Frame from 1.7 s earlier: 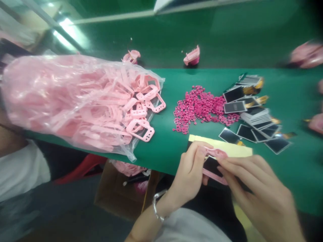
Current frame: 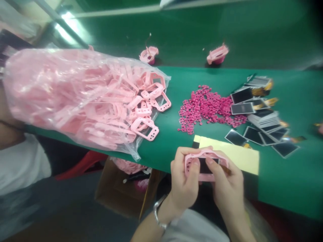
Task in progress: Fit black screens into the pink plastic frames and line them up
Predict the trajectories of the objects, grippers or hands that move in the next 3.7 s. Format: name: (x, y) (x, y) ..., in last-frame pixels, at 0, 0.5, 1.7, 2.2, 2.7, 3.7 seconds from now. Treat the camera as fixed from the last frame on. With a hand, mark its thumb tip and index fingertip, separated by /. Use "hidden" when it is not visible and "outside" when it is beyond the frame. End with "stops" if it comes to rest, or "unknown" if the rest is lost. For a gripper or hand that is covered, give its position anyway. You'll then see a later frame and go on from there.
pink plastic frame: (206, 165) (197, 159) (206, 155) (209, 157) (199, 154) (215, 157)
black screen with ribbon cable: (207, 165) (201, 159) (208, 157) (210, 157) (200, 155) (216, 156)
magenta button piece: hidden hidden hidden hidden (237, 114) (200, 155)
left hand: (198, 156)/(201, 155) (193, 148)/(188, 150) (199, 144)/(201, 143) (204, 149)/(204, 148) (185, 143)/(192, 145) (195, 152)/(207, 148)
right hand: (206, 156)/(200, 156) (209, 151)/(197, 148) (223, 163)/(221, 165) (219, 159)/(218, 153) (233, 121)/(233, 119) (204, 171)/(203, 164)

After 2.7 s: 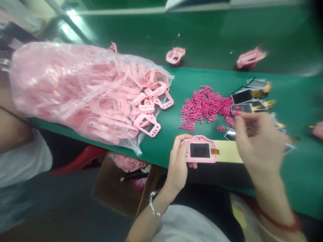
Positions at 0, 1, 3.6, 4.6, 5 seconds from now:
pink plastic frame: (200, 150) (215, 153) hidden hidden hidden
pink plastic frame: (147, 124) (147, 124) (212, 168) (218, 167) (218, 168)
black screen with ribbon cable: (200, 151) (216, 152) hidden hidden hidden
black screen with ribbon cable: (281, 146) (281, 146) (257, 164) (218, 169) (217, 170)
magenta button piece: (236, 113) (201, 151) hidden hidden hidden
left hand: (186, 139)/(193, 141) (196, 147)/(207, 144) (203, 150)/(206, 154) (210, 149)/(222, 153) (207, 148)/(219, 154)
right hand: (232, 119)/(232, 118) (204, 166)/(203, 158) (258, 179)/(256, 166) (231, 174)/(224, 161) (230, 174)/(222, 164)

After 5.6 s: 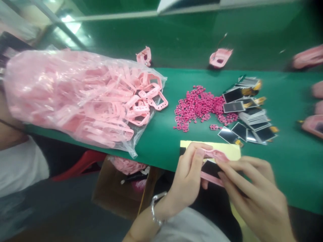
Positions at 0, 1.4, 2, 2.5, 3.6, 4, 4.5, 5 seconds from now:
pink plastic frame: (213, 167) (182, 142) (183, 138) (188, 140) (194, 165) (204, 157) (207, 157) (200, 158)
black screen with ribbon cable: (212, 169) (184, 143) (184, 138) (189, 141) (195, 165) (206, 158) (208, 158) (201, 159)
yellow sheet of black adhesive pads: hidden (212, 161) (215, 163) (210, 165) (232, 175) stops
left hand: (201, 146)/(213, 154) (169, 134)/(169, 133) (169, 134)/(172, 131) (176, 137)/(179, 134) (182, 157)/(186, 158) (190, 150)/(196, 149) (192, 151)/(199, 148) (193, 153)/(188, 151)
right hand: (224, 171)/(216, 162) (200, 162)/(197, 151) (186, 157)/(184, 152) (198, 160)/(196, 160) (243, 139)/(239, 131) (208, 163)/(207, 167) (207, 161)/(206, 164) (216, 128)/(216, 121)

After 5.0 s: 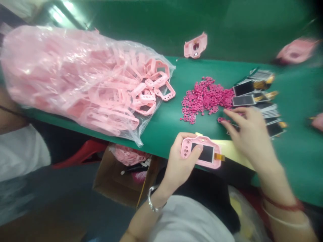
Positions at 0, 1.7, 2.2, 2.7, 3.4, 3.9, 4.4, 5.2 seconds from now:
pink plastic frame: (201, 152) (238, 154) (281, 159) outside outside outside hidden hidden
pink plastic frame: hidden hidden hidden hidden (164, 85) (211, 156) (209, 146) (191, 141)
black screen with ribbon cable: (203, 153) (241, 155) (285, 161) outside outside outside hidden hidden
black screen with ribbon cable: hidden hidden hidden hidden hidden (287, 162) (239, 145) (235, 144)
magenta button piece: (221, 120) (240, 154) hidden hidden hidden hidden hidden hidden
left hand: (201, 143)/(195, 141) (257, 162)/(258, 141) (151, 66)/(144, 66) (166, 72)/(153, 68) (172, 98)/(171, 92) (201, 160)/(200, 164) (197, 144)/(201, 145) (200, 135)/(200, 132)
right hand: (224, 121)/(224, 114) (249, 152)/(247, 140) unknown

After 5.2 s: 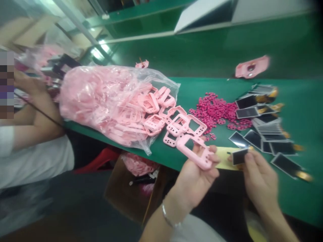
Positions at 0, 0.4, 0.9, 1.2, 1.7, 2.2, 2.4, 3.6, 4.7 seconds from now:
pink plastic frame: (194, 151) (214, 164) (225, 174) (225, 172) (225, 176) (228, 168) (224, 169) (231, 164) (230, 164)
black screen with ribbon cable: (241, 157) (234, 163) (224, 174) (225, 176) (224, 176) (230, 170) (226, 171) (232, 165) (231, 165)
left hand: (203, 146)/(203, 143) (208, 152)/(211, 150) (219, 154)/(228, 159) (218, 153)/(227, 159) (220, 155)/(230, 161) (231, 159)/(227, 159) (224, 159)/(221, 161) (227, 157)/(232, 154) (226, 153)/(229, 153)

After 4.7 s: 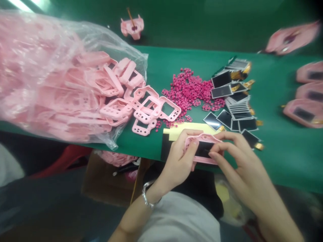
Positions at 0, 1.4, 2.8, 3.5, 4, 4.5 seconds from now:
pink plastic frame: (203, 149) (177, 145) (184, 145) (198, 148) (284, 139) (321, 142)
black screen with ribbon cable: (204, 149) (178, 146) (184, 145) (198, 146) (283, 140) (318, 142)
magenta button piece: hidden hidden (217, 144) (186, 155) (261, 138) hidden
left hand: (199, 138)/(203, 137) (172, 136)/(174, 136) (169, 133)/(183, 133) (186, 154)/(189, 138) (160, 132)/(161, 124) (160, 121)/(157, 107)
right hand: (216, 154)/(214, 158) (193, 119)/(193, 117) (222, 140)/(218, 139) (195, 157)/(200, 158) (277, 147)/(281, 137) (256, 143)/(259, 132)

